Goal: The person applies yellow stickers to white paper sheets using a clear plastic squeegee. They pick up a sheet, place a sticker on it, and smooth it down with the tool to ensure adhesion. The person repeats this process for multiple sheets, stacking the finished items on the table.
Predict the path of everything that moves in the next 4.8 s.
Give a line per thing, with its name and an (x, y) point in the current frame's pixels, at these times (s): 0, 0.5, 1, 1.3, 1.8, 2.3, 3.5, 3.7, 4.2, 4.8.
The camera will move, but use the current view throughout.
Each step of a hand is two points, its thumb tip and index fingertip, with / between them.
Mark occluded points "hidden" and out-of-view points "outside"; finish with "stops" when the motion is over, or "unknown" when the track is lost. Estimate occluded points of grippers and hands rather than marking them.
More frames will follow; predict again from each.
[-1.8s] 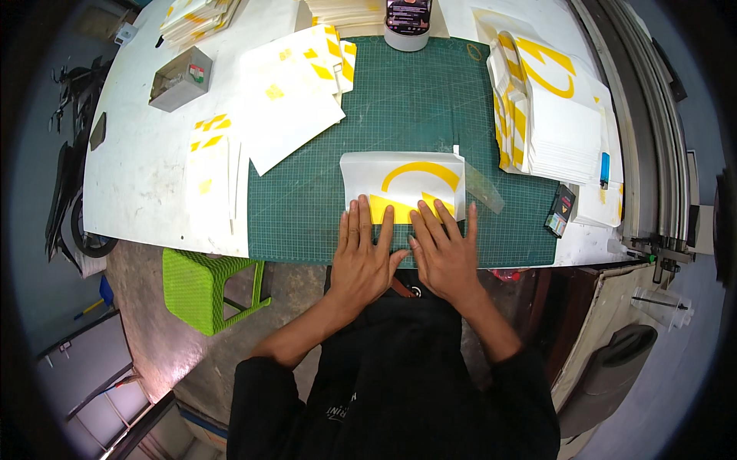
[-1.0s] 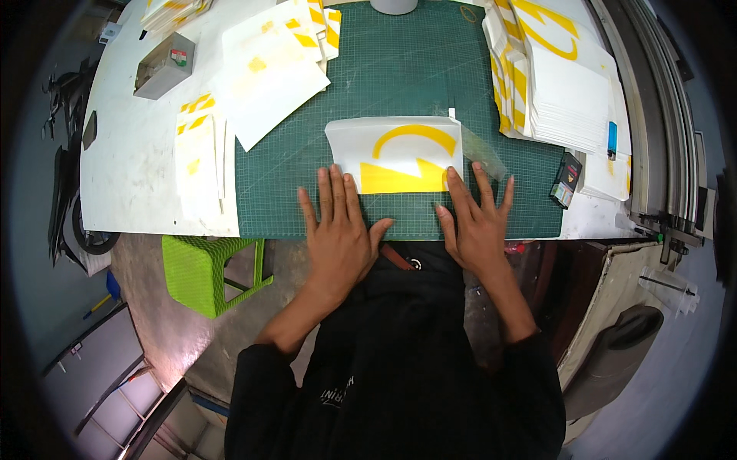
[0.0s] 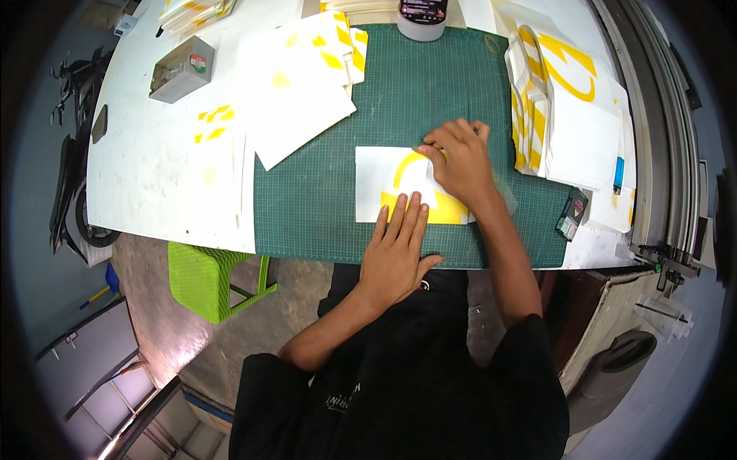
white paper envelope with yellow logo: (412, 184) (410, 183) (408, 185) (417, 185) (418, 186) (418, 187) (427, 186) (423, 190) (432, 194) (443, 199)
clear plastic squeegee: (503, 193) (503, 193) (503, 193) (503, 193) (492, 193) (522, 210) (391, 185) (473, 153) (424, 218) (530, 224)
left hand: (439, 258)/(422, 207) (399, 226)/(414, 199) (410, 218)/(384, 147) (408, 218)/(383, 149) unknown
right hand: (421, 151)/(428, 148) (421, 149)/(428, 150) (422, 154)/(431, 147) (408, 205)/(425, 161) (485, 205)/(507, 188) (511, 224)/(526, 213) (414, 201)/(408, 187) (458, 184)/(459, 168) (451, 231)/(449, 215) (523, 239)/(539, 227)

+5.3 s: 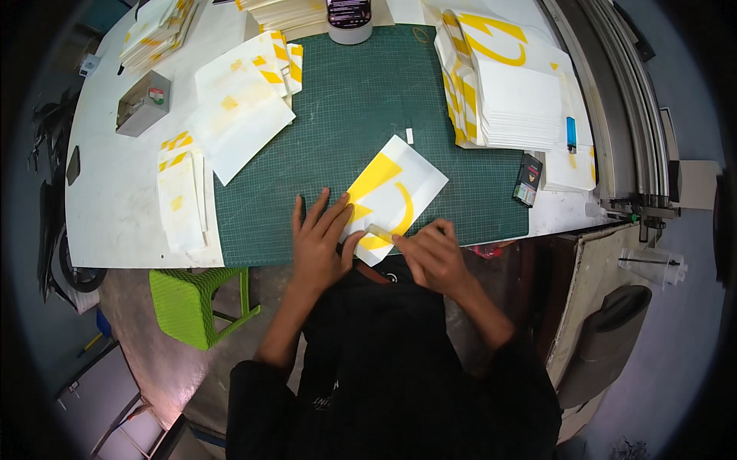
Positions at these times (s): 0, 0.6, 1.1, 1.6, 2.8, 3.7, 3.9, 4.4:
white paper envelope with yellow logo: (389, 199) (390, 200) (347, 238) (214, 198) (177, 204) stops
white paper envelope with yellow logo: (242, 121) (242, 121) (242, 121) (242, 121) (345, 181) (357, 189) (357, 198) (368, 208)
clear plastic squeegee: (383, 236) (429, 129) (442, 156) stops
left hand: (357, 233)/(350, 209) (371, 250)/(365, 216) (322, 260)/(319, 245) (217, 230)/(192, 214) (287, 198)/(276, 186) (302, 206)/(294, 199) (312, 211)/(309, 196) (325, 229)/(330, 216)
right hand: (422, 235)/(417, 225) (435, 145)/(439, 127) (400, 231)/(409, 195) (338, 222)/(344, 201) (377, 257)/(368, 230) (415, 193)/(424, 180) (412, 197)/(417, 177) (424, 201)/(410, 181)

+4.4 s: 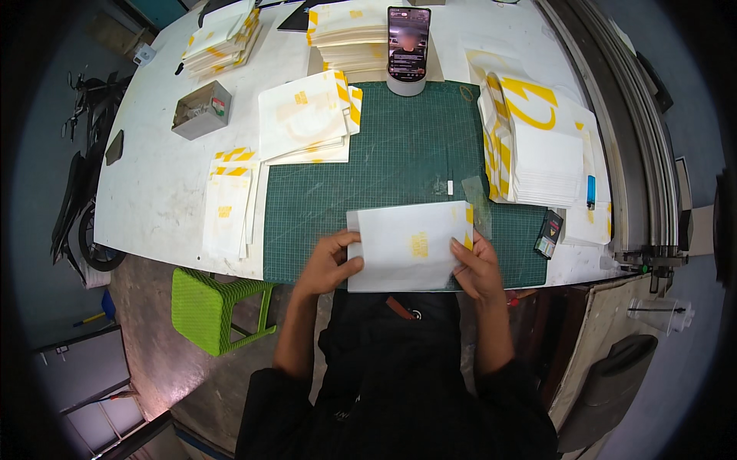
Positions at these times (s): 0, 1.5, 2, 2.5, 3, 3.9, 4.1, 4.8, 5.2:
white paper envelope with yellow logo: (409, 246) (400, 209) (399, 200) (401, 191) stops
left hand: (367, 260)/(372, 249) (404, 271)/(399, 239) (405, 250)/(397, 214) (388, 242)/(381, 213) (399, 248)/(389, 215) (383, 254)/(371, 218) (373, 253)/(356, 217) (384, 256)/(369, 220) (383, 255)/(370, 220)
right hand: (457, 245)/(446, 227) (432, 226)/(452, 204) (434, 243)/(443, 223) (419, 245)/(421, 218) (418, 251)/(420, 223) (431, 251)/(434, 227) (442, 248)/(446, 226) (436, 249)/(441, 226) (439, 250)/(439, 229)

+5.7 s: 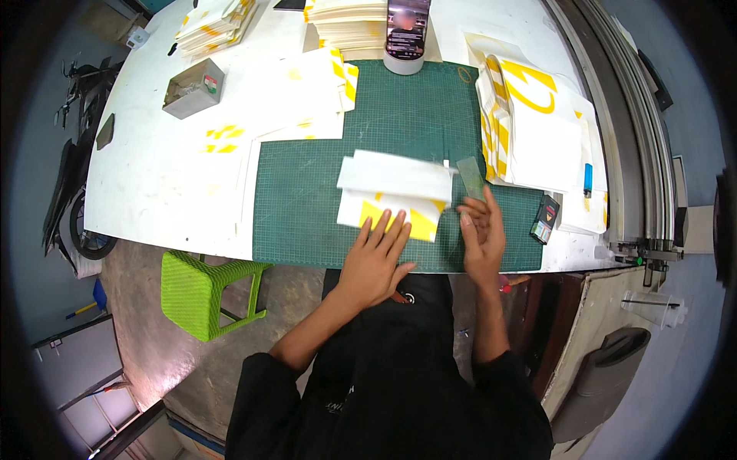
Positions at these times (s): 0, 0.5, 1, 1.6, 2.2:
left hand: (413, 266)/(406, 224) (404, 272)/(406, 238) (394, 239)/(400, 191) (385, 245)/(381, 150) (372, 235)/(352, 150)
right hand: (463, 217)/(479, 185) (477, 159)/(456, 135) (450, 139)/(432, 131) (401, 180)/(419, 142) (417, 173)/(427, 143)

